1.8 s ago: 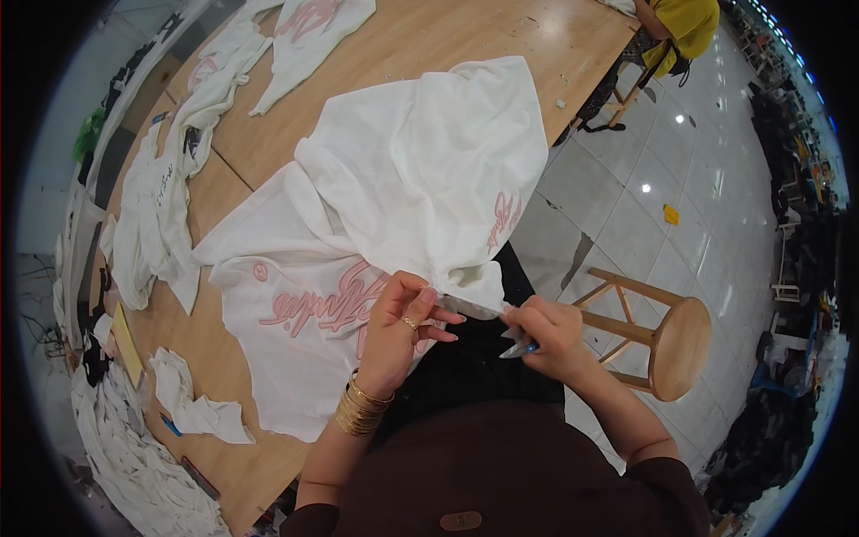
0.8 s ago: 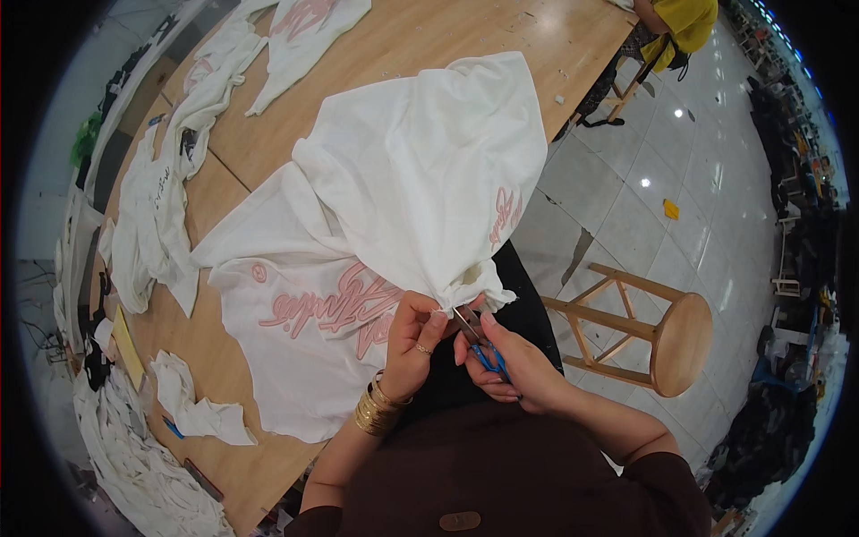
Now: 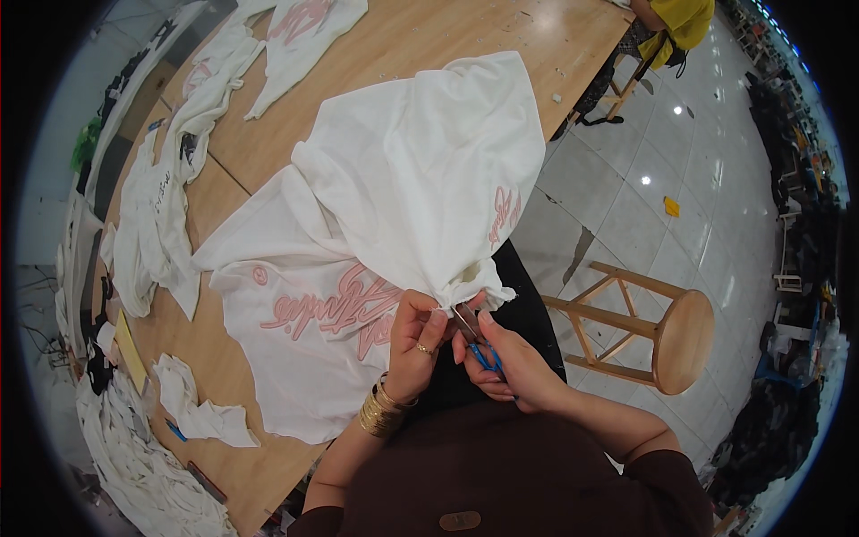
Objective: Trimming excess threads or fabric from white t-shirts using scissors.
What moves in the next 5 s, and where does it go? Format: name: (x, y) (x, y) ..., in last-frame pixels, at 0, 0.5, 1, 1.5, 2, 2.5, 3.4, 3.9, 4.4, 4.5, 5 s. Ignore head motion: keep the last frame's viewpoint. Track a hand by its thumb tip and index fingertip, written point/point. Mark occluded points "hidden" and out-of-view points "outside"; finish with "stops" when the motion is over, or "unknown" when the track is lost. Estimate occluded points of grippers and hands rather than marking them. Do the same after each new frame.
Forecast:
left hand: (439, 313)/(438, 313) (443, 312)/(439, 312) (443, 315)/(440, 315) (432, 312)/(431, 311) (433, 318)/(431, 314) (431, 313)/(431, 311) (429, 317)/(428, 317) (424, 315)/(426, 316) (430, 313)/(430, 313) (429, 315)/(430, 313) (423, 320)/(430, 317)

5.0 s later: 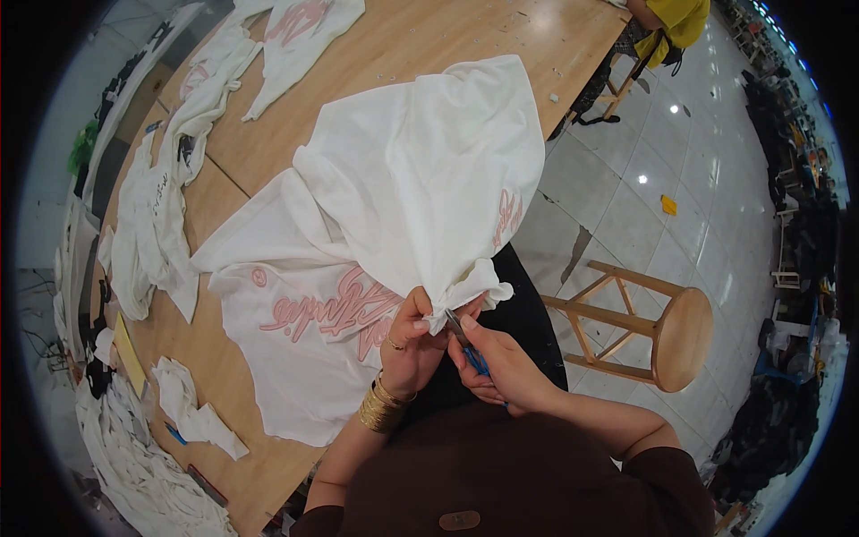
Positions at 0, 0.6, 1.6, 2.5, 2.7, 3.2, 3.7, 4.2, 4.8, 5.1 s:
blue-handled thread snips: (467, 346) (466, 343) (461, 345) (496, 293) (507, 291) (493, 313) (498, 317) (508, 282) (489, 343) (490, 343)
left hand: (423, 324)/(430, 320) (420, 324)/(429, 321) (422, 322)/(432, 318) (429, 323)/(432, 319) (440, 322)/(443, 321) (443, 313)/(433, 309) (446, 313)/(441, 306) (448, 315)/(450, 313) stops
right hand: (470, 318)/(462, 366) (469, 314)/(463, 363) (462, 317)/(457, 363) (466, 300)/(475, 318) (470, 292)/(479, 303) (460, 313)/(480, 312) (465, 313)/(487, 311) (475, 292)/(488, 300) (491, 320)/(478, 353) (493, 316)/(481, 357)

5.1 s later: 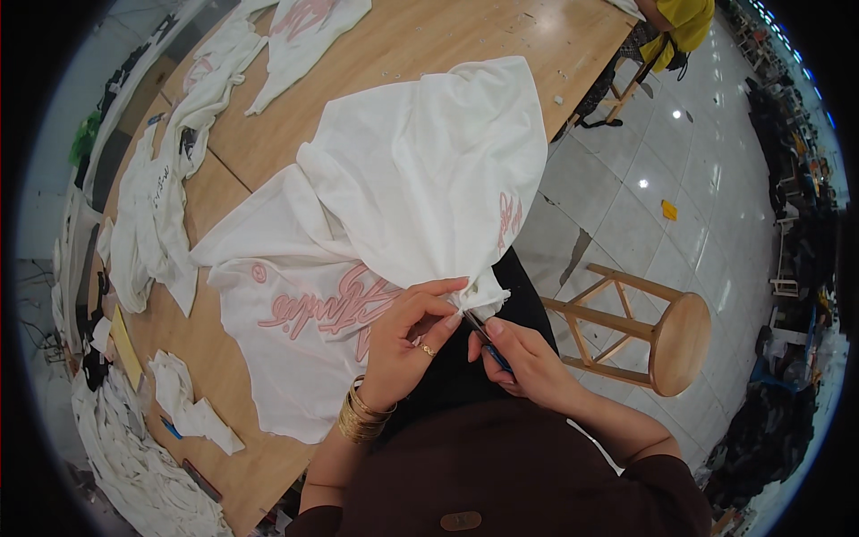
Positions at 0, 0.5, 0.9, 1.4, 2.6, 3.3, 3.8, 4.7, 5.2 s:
blue-handled thread snips: (490, 346) (491, 346) (490, 339) (489, 344) (485, 340) (509, 307) (507, 296) (499, 270) (493, 318)
right hand: (494, 320)/(480, 360) (494, 319)/(481, 359) (493, 314)/(483, 353) (494, 320)/(484, 362) (486, 316)/(477, 351) (483, 313)/(485, 326) (474, 310)/(482, 313) (490, 285)/(487, 288) (492, 328)/(496, 324)

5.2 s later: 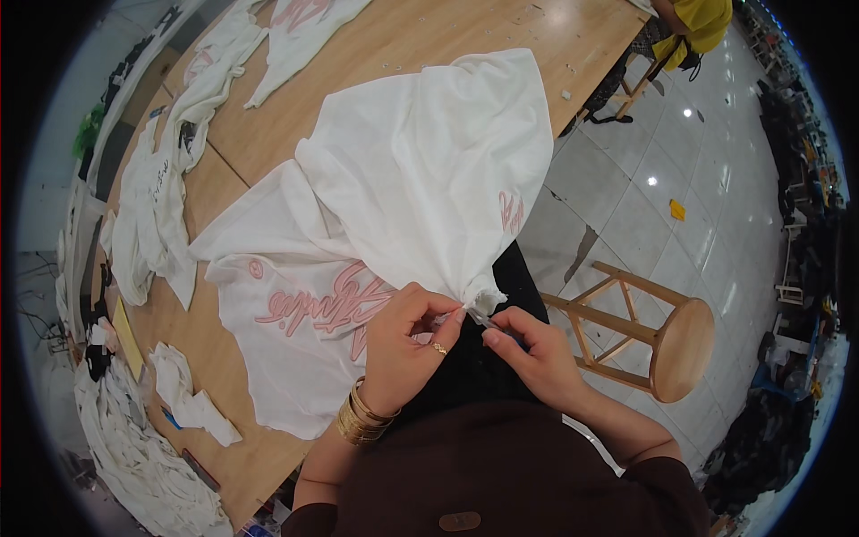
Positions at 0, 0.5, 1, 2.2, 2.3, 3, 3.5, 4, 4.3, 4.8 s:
blue-handled thread snips: (489, 325) (496, 325) (509, 314) (509, 286) (511, 286) (496, 330) (496, 327) (497, 327) (488, 321) (485, 321)
right hand: (486, 336)/(492, 331) (486, 332)/(497, 328) (481, 321)/(498, 307) (474, 305)/(478, 301) (475, 304)/(479, 300) (491, 337)/(491, 358) (492, 336)/(493, 360) (488, 331)/(485, 356) (494, 318)/(492, 351) (493, 312)/(495, 349)

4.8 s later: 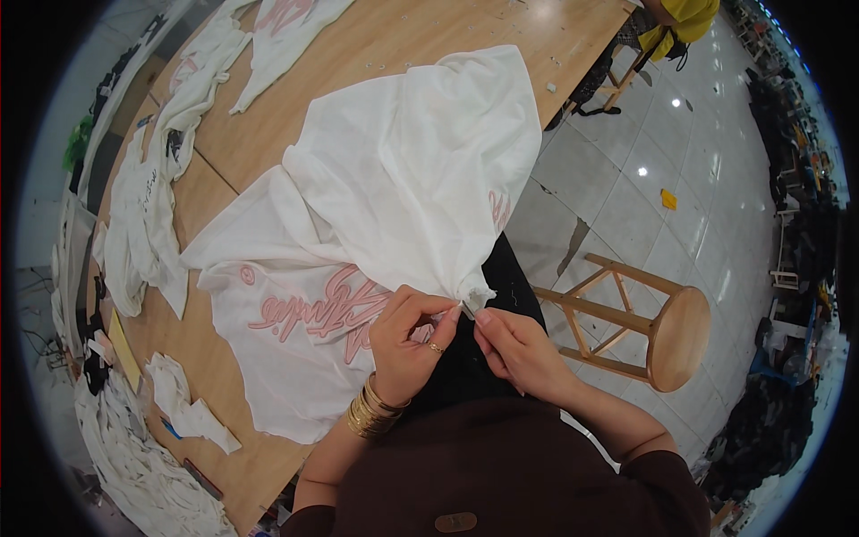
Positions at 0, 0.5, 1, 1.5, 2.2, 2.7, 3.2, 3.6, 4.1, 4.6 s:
blue-handled thread snips: (476, 320) (493, 343) (494, 346) (492, 346) (504, 310) (506, 297) (504, 298) (496, 298) (489, 322) (487, 319)
right hand: (484, 311)/(488, 348) (488, 308)/(491, 356) (488, 308)/(485, 356) (487, 310)/(484, 356) (483, 304)/(484, 324) (470, 304)/(477, 299) (467, 308)/(470, 306) (473, 300)/(473, 306) (488, 338)/(500, 343) (491, 324)/(502, 335)

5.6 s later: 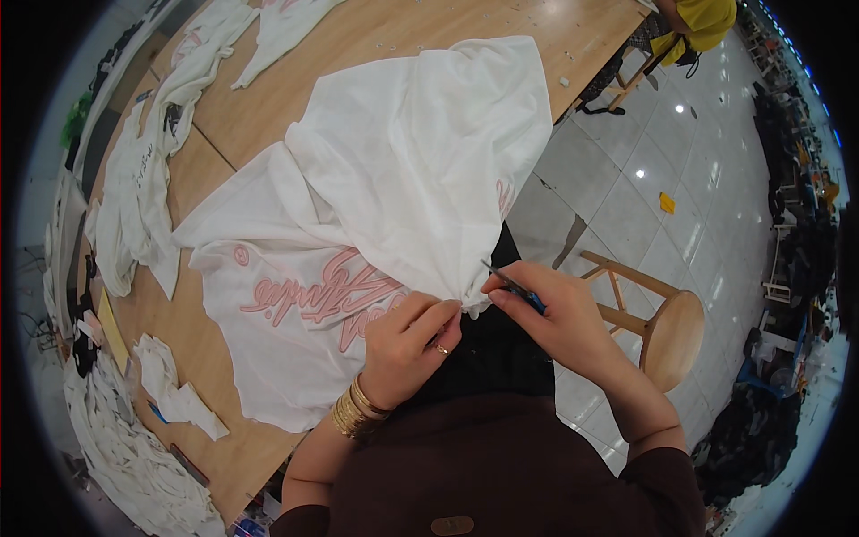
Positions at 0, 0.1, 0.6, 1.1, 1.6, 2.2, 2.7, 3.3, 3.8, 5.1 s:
white t-shirt with pink lettering: (403, 187) (402, 187) (400, 188) (392, 199) stops
blue-handled thread snips: (519, 291) (516, 293) (509, 316) (512, 312) (502, 272) (504, 313) (465, 324) (493, 344) hidden (476, 328)
left hand: (451, 318)/(454, 306) (451, 316)/(453, 303) (443, 317)/(445, 305) (447, 324)/(443, 311) (435, 321)/(434, 311) (435, 325)/(433, 310) (430, 325)/(420, 311) (439, 336)/(435, 319) (442, 341)/(440, 322) (444, 330)/(435, 316)
right hand: (497, 297)/(500, 284) (496, 301)/(499, 281) (483, 308)/(477, 293) (474, 304)/(469, 292) (492, 289)/(481, 283) (469, 319)/(477, 304) (460, 333)/(468, 326) (472, 353)/(469, 327) unknown

